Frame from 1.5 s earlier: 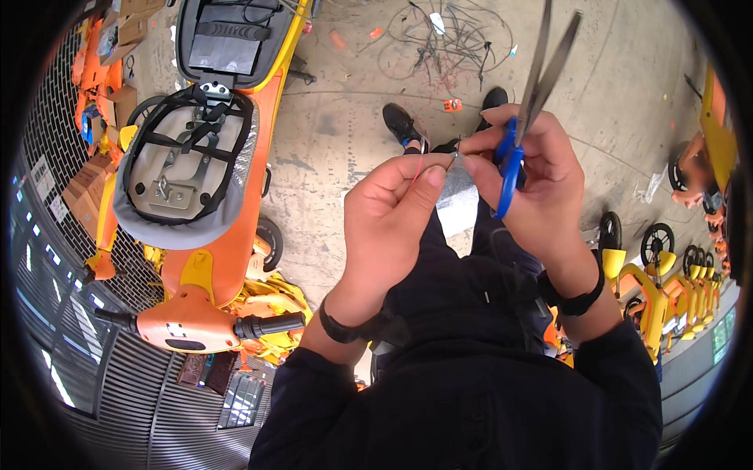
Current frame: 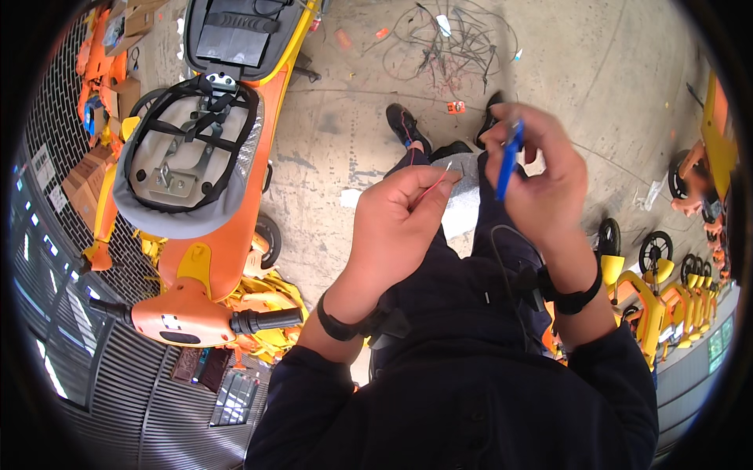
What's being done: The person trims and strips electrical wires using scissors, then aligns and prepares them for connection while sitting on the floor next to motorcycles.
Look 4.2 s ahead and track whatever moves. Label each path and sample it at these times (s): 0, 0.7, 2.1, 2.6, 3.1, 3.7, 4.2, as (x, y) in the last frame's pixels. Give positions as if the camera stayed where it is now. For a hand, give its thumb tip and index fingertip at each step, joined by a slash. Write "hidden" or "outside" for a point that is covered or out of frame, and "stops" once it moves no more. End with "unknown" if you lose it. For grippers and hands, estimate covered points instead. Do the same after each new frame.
blue-handled scissors: (513, 143) (485, 157) (499, 110) (496, 82) (471, 57) (457, 53) (448, 49)
thin red and black wire: (428, 188) (431, 187) (428, 183) (436, 141) (437, 90) (423, 74) (426, 93)
left hand: (444, 189)/(449, 174) (447, 187)/(456, 177) (436, 201)/(447, 199) (407, 134)/(415, 133) (423, 98)/(425, 102) (413, 97)/(416, 93) (419, 104)/(422, 95)
right hand: (492, 150)/(500, 116) (476, 185)/(475, 147) (483, 133)/(500, 115) (484, 85)/(499, 90) (465, 63)/(473, 66) (462, 65)/(465, 62) (454, 52)/(456, 50)

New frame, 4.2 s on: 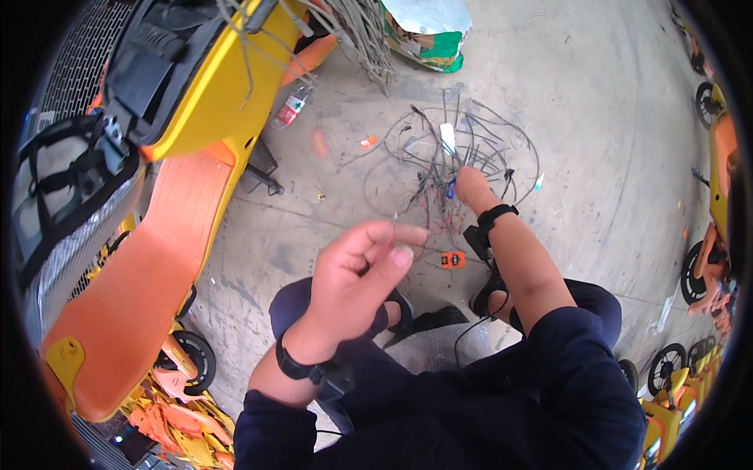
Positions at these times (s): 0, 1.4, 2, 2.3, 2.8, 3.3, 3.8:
blue-handled scissors: (454, 179) (486, 264) stops
thin red and black wire: (426, 229) (492, 342) (481, 340) (474, 340) (471, 328) (449, 334) (472, 336)
left hand: (407, 253)/(418, 233) (485, 353)/(493, 327) (471, 345)/(476, 332) (464, 345)/(472, 334) (451, 323)/(465, 316) (426, 300)/(442, 297) (458, 336)/(473, 299)
right hand: (462, 180)/(464, 179) (502, 351)/(502, 335) (493, 351)/(494, 349) (484, 358)/(489, 352) (489, 345)/(488, 341) (520, 337)/(513, 332) (515, 335)/(507, 329)

